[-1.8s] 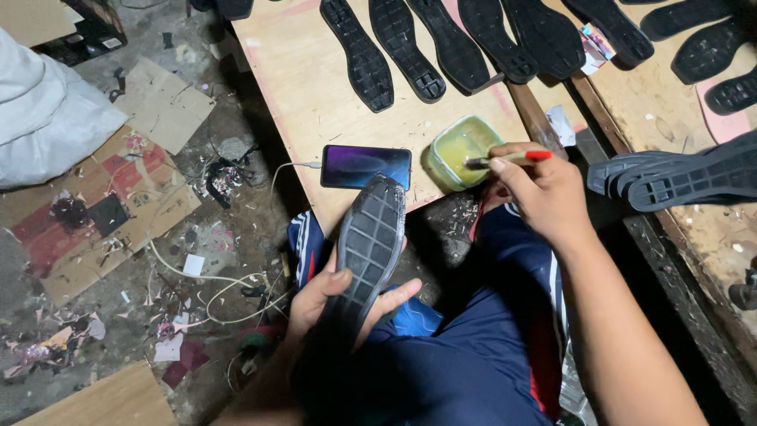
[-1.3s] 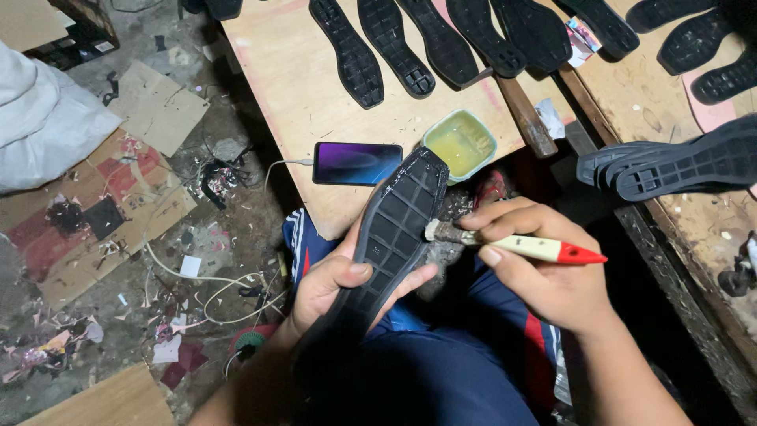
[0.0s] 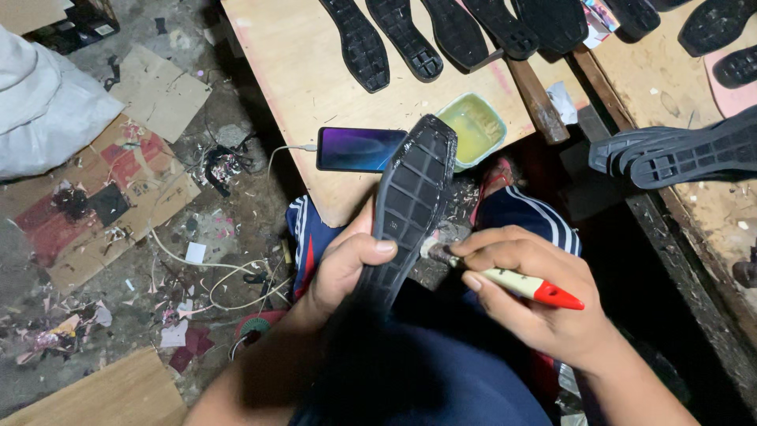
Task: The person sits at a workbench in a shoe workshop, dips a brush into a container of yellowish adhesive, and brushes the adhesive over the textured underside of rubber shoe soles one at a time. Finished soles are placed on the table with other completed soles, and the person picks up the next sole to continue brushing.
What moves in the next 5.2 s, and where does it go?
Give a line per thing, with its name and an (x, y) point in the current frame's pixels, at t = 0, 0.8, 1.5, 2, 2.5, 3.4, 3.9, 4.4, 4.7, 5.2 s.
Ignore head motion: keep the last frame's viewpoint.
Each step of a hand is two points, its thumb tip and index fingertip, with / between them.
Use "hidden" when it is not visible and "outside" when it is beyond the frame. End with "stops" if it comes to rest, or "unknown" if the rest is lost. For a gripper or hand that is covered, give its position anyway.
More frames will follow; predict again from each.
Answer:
cream brush with red tip: (506, 278) (527, 280) (519, 303) (503, 293) (490, 323) (496, 134) (525, 261) (506, 286) (496, 301) (505, 305)
black rubber shoe sole: (400, 225) (413, 203) (421, 195) (419, 190) (403, 182) (350, 175) (411, 138) (419, 134) (408, 126) (414, 132)
left hand: (387, 246)/(420, 174) (381, 245)/(403, 139) (394, 221)/(409, 118) (398, 206)/(417, 120) (385, 194)/(403, 129) (348, 201)/(345, 132) (401, 168)/(406, 96) (408, 172)/(412, 93) (398, 164)/(395, 76) (409, 169)/(406, 81)
right hand: (476, 284)/(475, 269) (502, 279)/(507, 259) (483, 294)/(486, 277) (481, 304)/(481, 277) (465, 320)/(461, 308) (483, 143)/(488, 128) (497, 271)/(499, 254) (476, 291)/(474, 278) (464, 296)/(468, 282) (468, 296)/(474, 276)

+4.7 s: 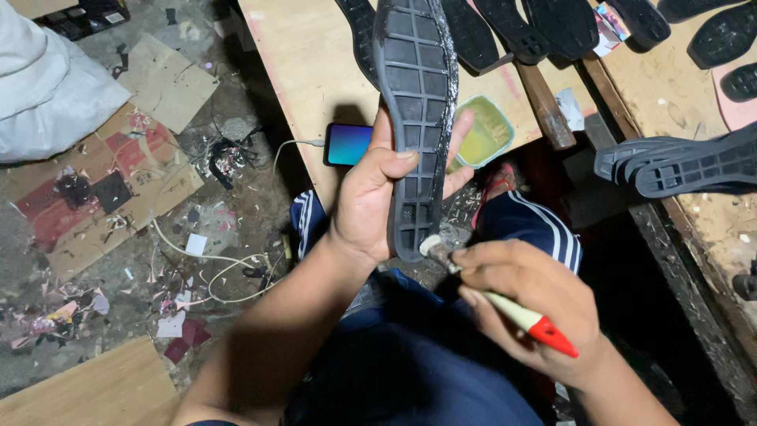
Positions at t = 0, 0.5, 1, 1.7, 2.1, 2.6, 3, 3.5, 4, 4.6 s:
cream brush with red tip: (500, 301) (510, 304) (488, 296) (500, 305) (489, 281) (556, 271) (497, 128) (525, 136) (527, 176) (493, 216)
black rubber shoe sole: (420, 124) (425, 131) (443, 141) (417, 126) (440, 155) (431, 178) (374, 209) (380, 213) (429, 224) (425, 216)
left hand: (408, 161)/(408, 75) (419, 167)/(419, 80) (430, 175)/(438, 88) (408, 163)/(407, 75) (408, 157)/(437, 109) (348, 162)/(433, 132) (277, 182)/(392, 144) (312, 183)/(392, 157) (376, 205)/(426, 161) (369, 183)/(430, 146)
right hand: (469, 295)/(474, 281) (473, 295)/(481, 274) (467, 300)/(463, 277) (477, 301)/(477, 285) (467, 281)/(467, 259) (511, 262)/(531, 235) (482, 136)/(488, 126) (518, 140)/(514, 133) (513, 174)/(514, 167) (471, 215)/(474, 202)

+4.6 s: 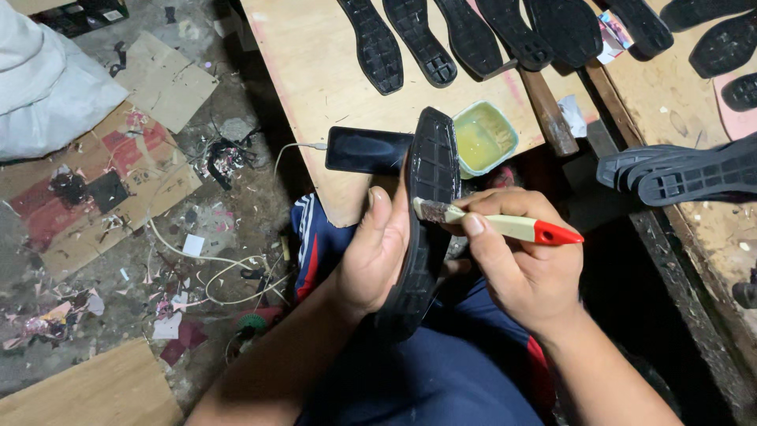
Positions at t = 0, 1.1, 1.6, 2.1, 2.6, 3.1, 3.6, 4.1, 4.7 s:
cream brush with red tip: (498, 224) (447, 318) (504, 264) (516, 257) (560, 191) (595, 186) (481, 278) (491, 254) (490, 217)
black rubber shoe sole: (428, 222) (426, 187) (442, 228) (429, 232) (428, 259) (418, 263) (416, 245) (409, 239) (424, 194)
left hand: (373, 189)/(434, 151) (354, 146)/(430, 121) (377, 171)/(468, 176) (364, 174)/(458, 177) (363, 198)/(454, 197) (349, 207)/(451, 213) (345, 204)/(437, 192) (340, 197)/(428, 192) (356, 149)/(435, 152)
right hand: (476, 223)/(479, 209) (444, 318)/(429, 274) (470, 269)/(479, 248) (481, 254)/(492, 235) (524, 194)/(539, 179) (562, 184)/(579, 170) (460, 276)/(469, 266) (471, 252)/(474, 240) (466, 225)/(470, 209)

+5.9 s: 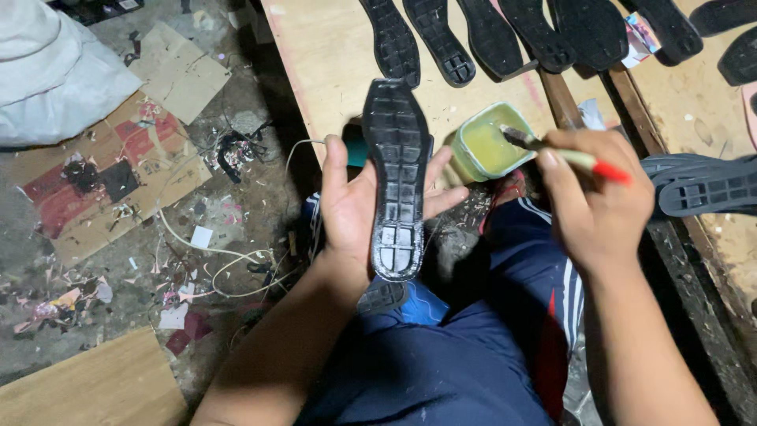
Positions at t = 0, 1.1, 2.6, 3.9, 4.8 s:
cream brush with red tip: (565, 155) (553, 225) (533, 322) (565, 258) (568, 252)
black rubber shoe sole: (399, 180) (419, 169) (426, 149) (444, 195) (442, 220)
left hand: (324, 140)/(410, 120) (365, 154)/(434, 126) (358, 123)/(439, 93) (369, 206)/(454, 162) (368, 239)/(469, 197)
right hand: (544, 156)/(553, 142) (540, 229)/(542, 212) (492, 315)/(500, 302) (526, 249)/(542, 233) (531, 253)/(545, 240)

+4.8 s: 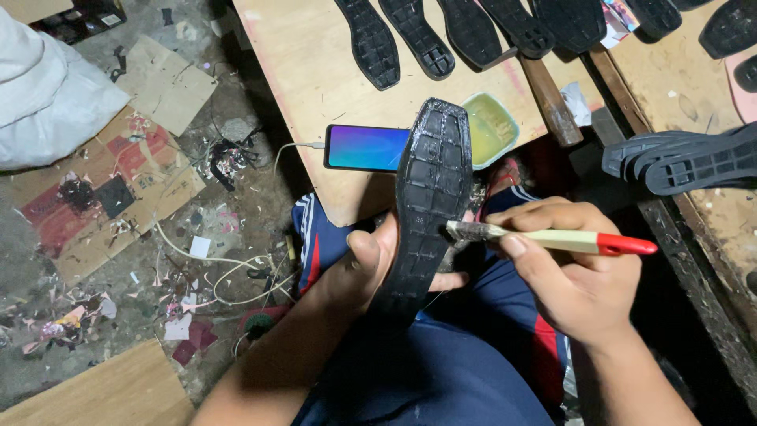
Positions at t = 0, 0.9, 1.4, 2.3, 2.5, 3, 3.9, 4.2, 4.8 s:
cream brush with red tip: (551, 239) (638, 156) (594, 143) (542, 267) (556, 233) (524, 298) (496, 291) (502, 253) (541, 255)
black rubber shoe sole: (423, 215) (431, 236) (436, 238) (414, 218) (424, 215) (418, 189) (417, 164) (435, 201) (322, 89)
left hand: (346, 240)/(452, 191) (342, 247)/(440, 201) (362, 257)/(436, 197) (328, 216)/(420, 179) (338, 207)/(426, 176) (342, 159)/(431, 135) (350, 134)/(424, 112) (372, 170)/(451, 152) (288, 23)/(324, 34)
right hand: (515, 242)/(528, 229) (609, 153)/(620, 140) (560, 134)/(568, 135) (508, 260)/(514, 248) (533, 235)/(545, 219) (498, 294)/(502, 279) (473, 294)/(475, 274) (479, 256)/(485, 244) (546, 238)/(533, 230)

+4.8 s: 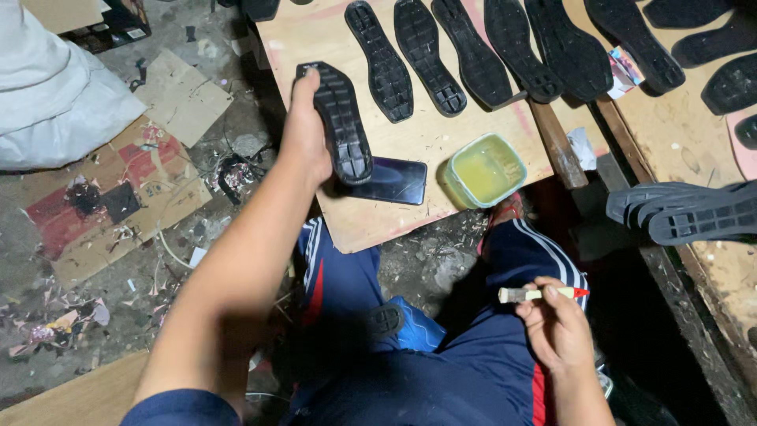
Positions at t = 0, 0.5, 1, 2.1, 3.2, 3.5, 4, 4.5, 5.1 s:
cream brush with red tip: (543, 293) (532, 294) (529, 292) (522, 283) (433, 310) (448, 315) (507, 285) (553, 225) (499, 163)
black rubber shoe sole: (339, 122) (341, 71) (343, 66) (341, 77) stops
black rubber shoe sole: (343, 340) (343, 340) (343, 340) (333, 332) (411, 255) (424, 275) (468, 234) (355, 288) (343, 327)
left hand: (311, 58)/(344, 68) outside/(358, 21) (350, 28)/(350, 57) (349, 352)/(357, 323) (411, 273)/(410, 241) (382, 282)/(412, 266) (390, 277)/(383, 226) (337, 249)/(372, 216) (326, 277)/(369, 253)
right hand: (549, 277)/(535, 268) (536, 276)/(522, 267) (532, 277)/(520, 267) (524, 271)/(509, 265) (400, 307)/(433, 233) (423, 306)/(447, 242) (468, 274)/(488, 220) (567, 198)/(539, 189) (488, 171)/(490, 153)

